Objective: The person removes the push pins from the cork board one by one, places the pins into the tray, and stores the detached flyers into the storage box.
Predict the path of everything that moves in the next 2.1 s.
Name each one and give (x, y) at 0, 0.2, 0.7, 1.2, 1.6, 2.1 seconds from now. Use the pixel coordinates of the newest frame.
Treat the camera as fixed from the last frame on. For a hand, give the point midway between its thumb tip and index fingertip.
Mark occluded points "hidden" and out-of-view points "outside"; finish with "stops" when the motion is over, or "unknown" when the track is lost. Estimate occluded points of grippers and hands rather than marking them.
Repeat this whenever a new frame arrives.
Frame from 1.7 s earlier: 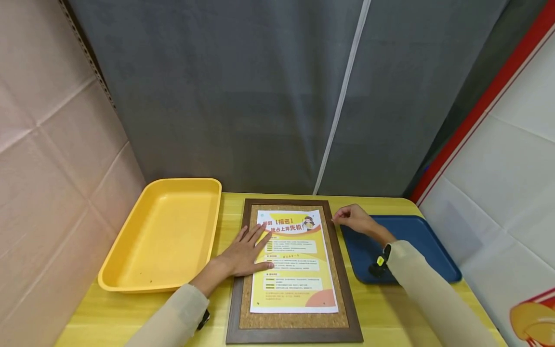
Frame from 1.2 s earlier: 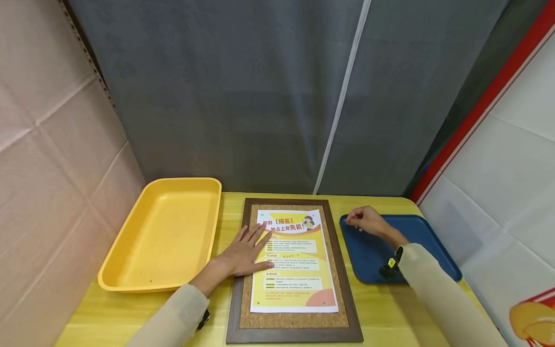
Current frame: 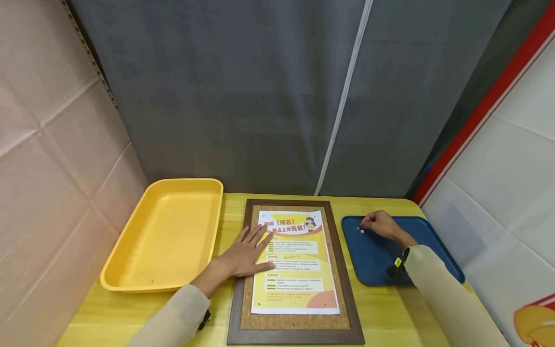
right hand: (364, 228) (364, 227) (365, 225) (355, 219) (343, 216) (325, 214)

